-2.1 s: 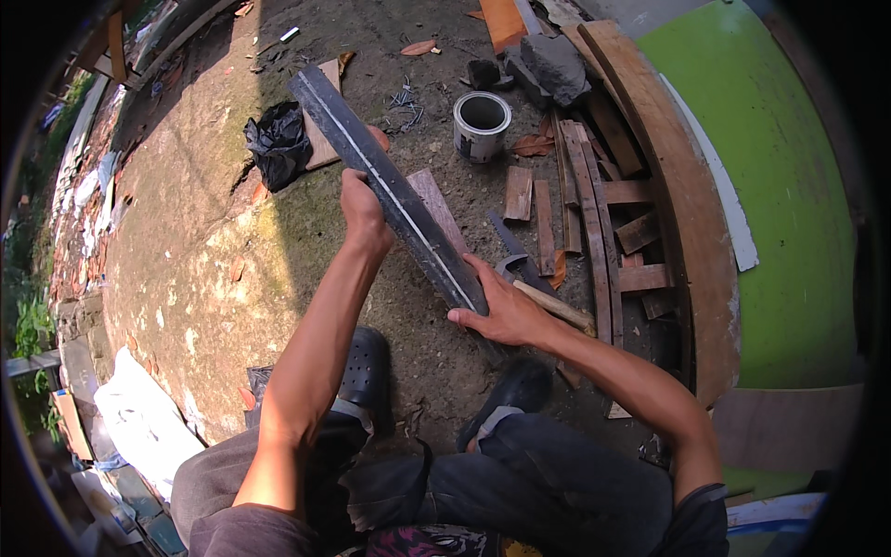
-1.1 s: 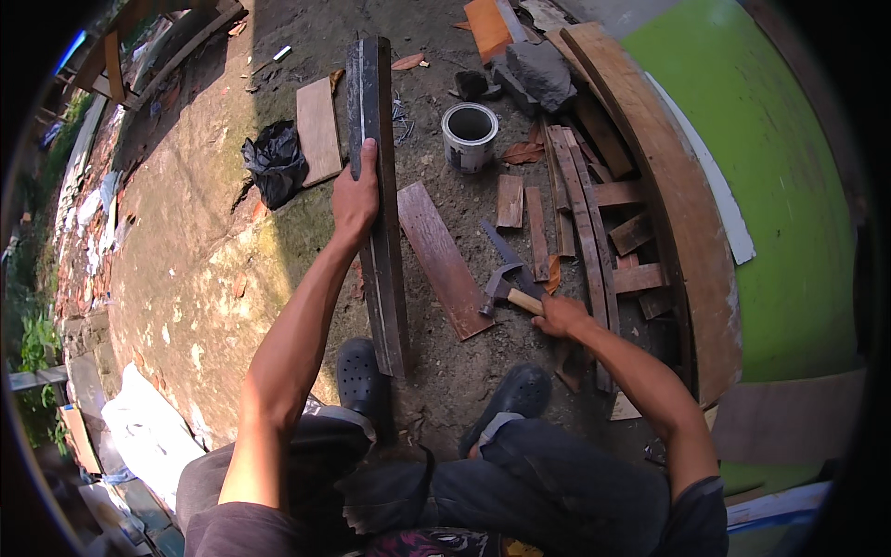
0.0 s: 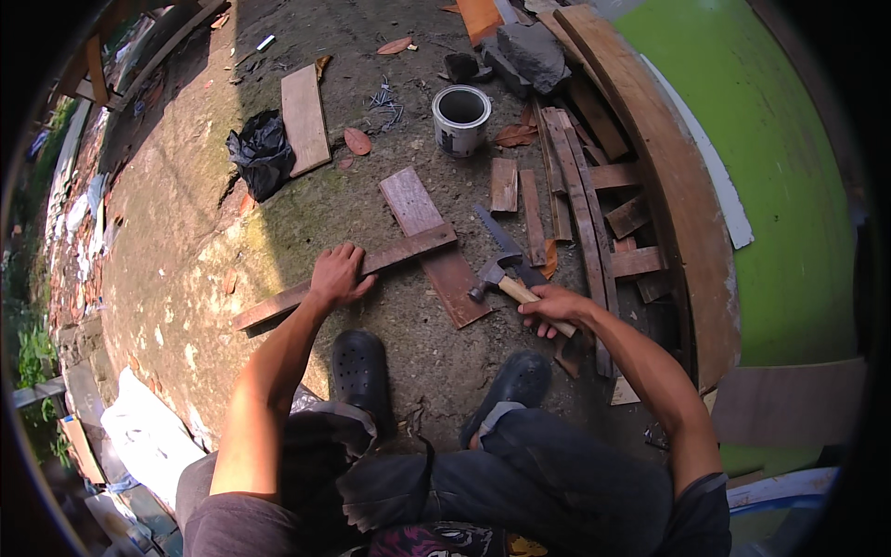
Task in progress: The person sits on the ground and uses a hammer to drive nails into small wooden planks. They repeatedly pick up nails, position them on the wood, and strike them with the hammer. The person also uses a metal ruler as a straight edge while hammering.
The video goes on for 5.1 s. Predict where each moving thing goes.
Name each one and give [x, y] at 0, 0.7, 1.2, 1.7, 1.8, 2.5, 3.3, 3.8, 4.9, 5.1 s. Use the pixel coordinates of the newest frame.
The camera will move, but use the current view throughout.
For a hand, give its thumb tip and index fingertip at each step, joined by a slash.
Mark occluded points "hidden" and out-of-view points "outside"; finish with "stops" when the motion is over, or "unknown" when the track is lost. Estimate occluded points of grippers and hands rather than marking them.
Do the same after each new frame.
long wooden beam with one dark painted side: [345, 276] [344, 253] stops
claw hammer with wooden handle: [522, 294] [516, 301] [509, 223] [499, 225] [481, 229] [502, 228] [525, 170] [502, 188] [526, 188] [505, 193]
left hand: [376, 277]/[360, 255] [400, 244]/[380, 218] [413, 253]/[393, 221] stops
right hand: [521, 309]/[522, 306] [512, 321]/[513, 308] [492, 246]/[506, 228] [476, 236]/[486, 233] [470, 239]/[479, 238] [488, 231]/[490, 241] [510, 192]/[514, 198] [496, 212]/[502, 216] [516, 205]/[523, 208] [498, 217]/[505, 220]

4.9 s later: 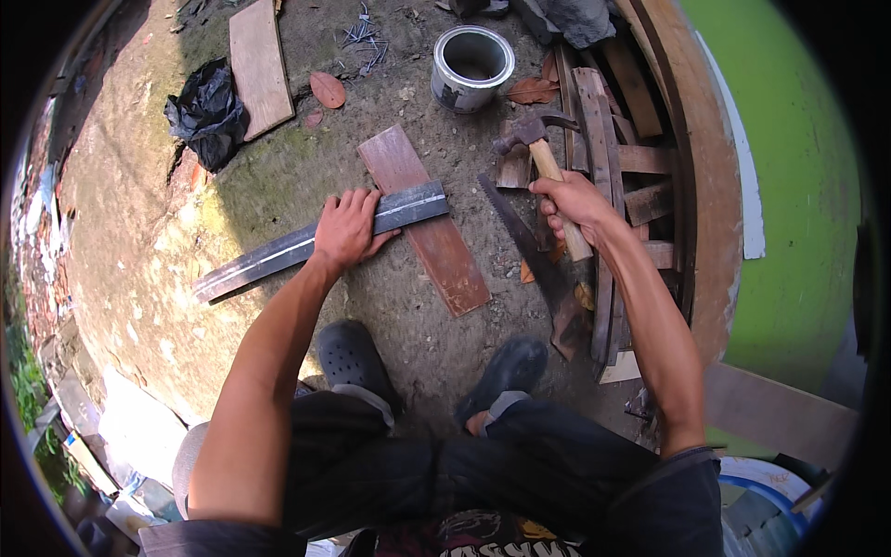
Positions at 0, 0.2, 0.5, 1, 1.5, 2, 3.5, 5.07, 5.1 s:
long wooden beam with one dark painted side: [319, 238] [320, 238] [318, 239] [317, 238] [321, 253] [323, 255] [324, 262] [330, 270] [329, 270]
claw hammer with wooden handle: [551, 175] [524, 179] [515, 212] [510, 213] [505, 244] [491, 259] [516, 228] [510, 215] [511, 215]
left hand: [396, 230]/[378, 190] [396, 230]/[378, 191] [397, 230]/[380, 191] [397, 230]/[379, 191] [401, 244]/[383, 203] [402, 244]/[383, 210] [406, 248]/[384, 213] [396, 255]/[383, 224] [396, 257]/[384, 225]
right hand: [533, 188]/[540, 191] [509, 200]/[517, 202] [506, 230]/[519, 233] [502, 229]/[511, 234] [494, 256]/[506, 252] [484, 268]/[498, 260] [504, 236]/[512, 240] stops

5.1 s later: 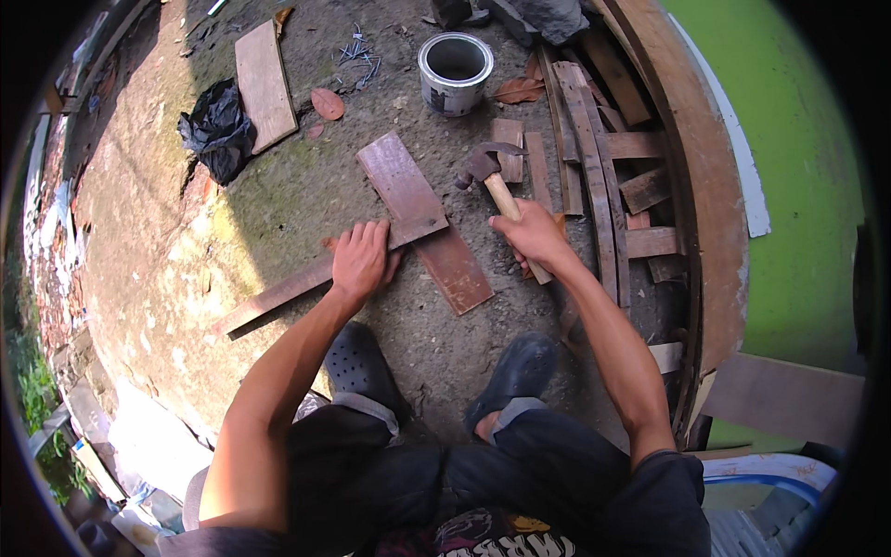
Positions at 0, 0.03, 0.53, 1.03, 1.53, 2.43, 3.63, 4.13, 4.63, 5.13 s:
long wooden beam with one dark painted side: [334, 269] [333, 269] [339, 267] [338, 269] [340, 267] [340, 274] [347, 283] [347, 281] [347, 281] [325, 256]
claw hammer with wooden handle: [505, 205] [506, 205] [517, 221] [501, 211] [490, 222] [496, 210] [512, 227] [499, 240] [489, 248] [500, 232]
left hand: [399, 254]/[385, 223] [398, 255]/[385, 224] [414, 255]/[395, 210] [411, 248]/[395, 210] [412, 248]/[398, 210] [416, 252]/[398, 216] [418, 257]/[403, 233] [419, 256]/[402, 233] [421, 255]/[402, 231] [406, 232]/[388, 192]
right hand: [494, 221]/[504, 225] [495, 222]/[505, 226] [501, 239]/[513, 242] [489, 228]/[502, 224] [486, 237]/[499, 231] [492, 231]/[508, 223] [498, 243]/[512, 232] [489, 249]/[503, 237] [487, 251]/[500, 241] [487, 247]/[499, 245]

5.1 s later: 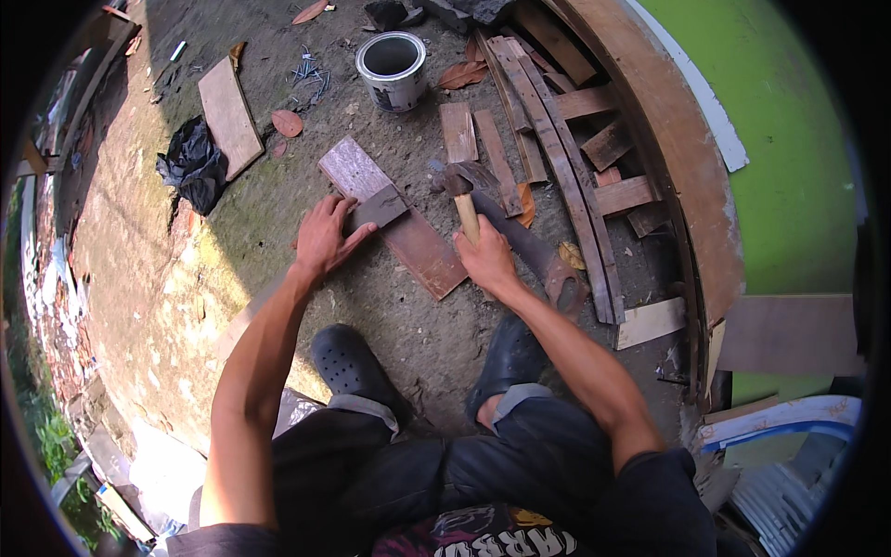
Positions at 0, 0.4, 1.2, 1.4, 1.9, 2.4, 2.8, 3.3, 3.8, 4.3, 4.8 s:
long wooden beam with one dark painted side: [303, 267] [305, 268] [293, 248] [291, 246] [289, 249] [287, 251] [285, 252] [290, 262] [301, 259] [265, 192] [313, 149]
claw hammer with wooden handle: [468, 217] [480, 216] [462, 204] [462, 191] [455, 191] [430, 205] [455, 204] [451, 196] [493, 226] [538, 208] [538, 196]
left hand: [376, 233]/[354, 199] [376, 238]/[354, 203] [367, 223]/[335, 203] [367, 222]/[335, 203] [364, 222]/[334, 202] [360, 225]/[331, 201] [356, 223]/[340, 192] [361, 232]/[347, 192] [369, 218]/[348, 190] [304, 149]/[278, 124] [340, 51]/[297, 50]
right hand: [457, 234]/[470, 231] [466, 233]/[473, 234] [443, 200]/[453, 212] [440, 186]/[447, 200] [427, 191]/[436, 204] [410, 212]/[420, 219] [432, 205]/[441, 216] [430, 200]/[440, 210] [498, 252]/[494, 243] [552, 246]/[537, 215] [567, 239]/[538, 176]

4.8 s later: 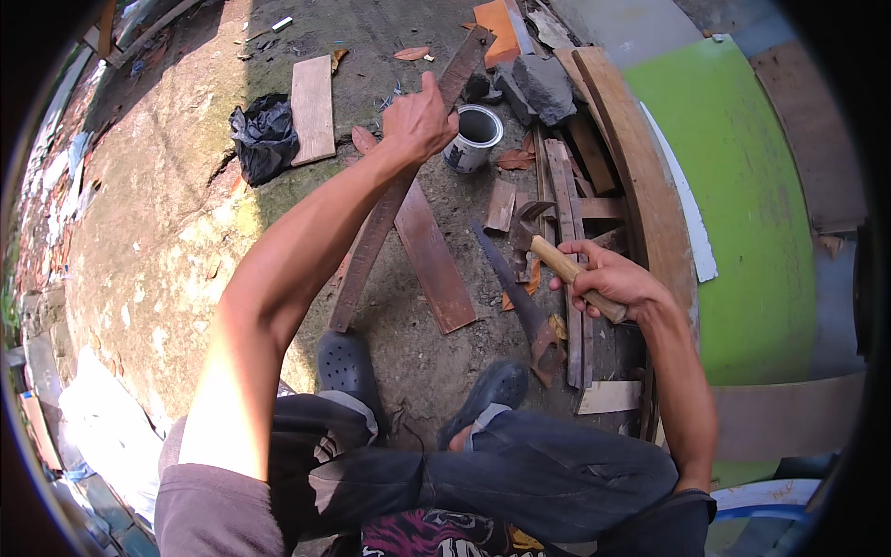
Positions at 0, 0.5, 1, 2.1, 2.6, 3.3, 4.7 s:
long wooden beam with one dark painted side: [401, 173] [403, 274] [404, 292] [407, 297] stops
claw hammer with wooden handle: [560, 263] [524, 270] [450, 218] [413, 159] [418, 182] [424, 229] [497, 290]
left hand: [455, 108]/[421, 90] [422, 215]/[392, 200] [422, 274]/[393, 244] [427, 274]/[401, 247] [431, 276]/[402, 245] [429, 280]/[397, 246] [384, 162]/[380, 160]
right hand: [575, 295]/[560, 251] [547, 288]/[530, 266] [466, 205]/[464, 208] [408, 120]/[418, 127] [425, 137]/[431, 150] [453, 227]/[453, 240] [533, 258]/[533, 277]

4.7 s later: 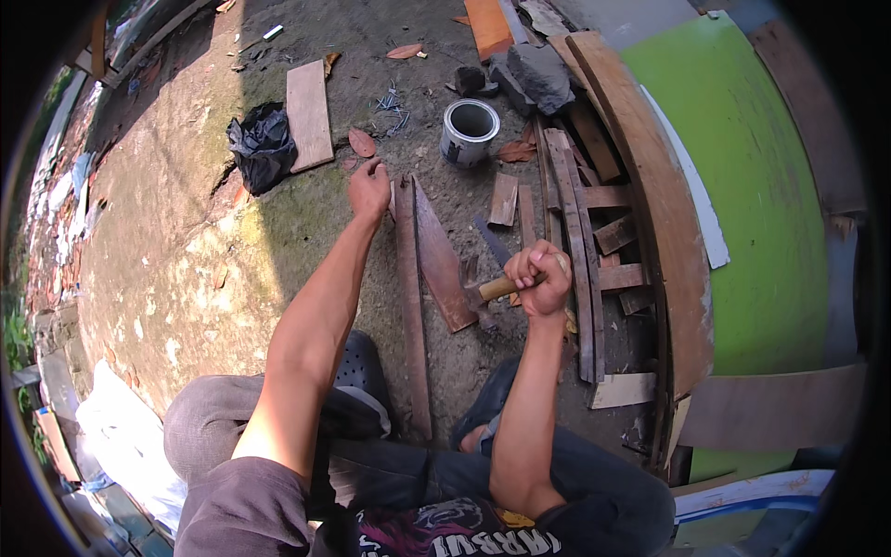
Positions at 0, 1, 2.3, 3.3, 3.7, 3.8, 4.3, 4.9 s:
long wooden beam with one dark painted side: [411, 299] [418, 300] [353, 241] [359, 225] [351, 232] [353, 236] [356, 239] [367, 229]
claw hammer with wooden handle: [500, 287] [513, 297] [500, 274] [508, 271] [508, 271] [511, 270] [512, 275] [515, 281]
left hand: [382, 162]/[379, 161] [408, 194]/[382, 187] [414, 244]/[414, 219] [423, 217]/[403, 208] [426, 238]/[400, 218] [427, 247]/[401, 227] [429, 249]/[398, 232] [433, 250]/[424, 217]
right hand: [536, 252]/[537, 271] [549, 260]/[549, 279] [527, 257]/[525, 265] [531, 249]/[527, 256] [523, 244]/[518, 256] [526, 244]/[519, 255] [535, 250]/[528, 254] [533, 277]/[538, 283]

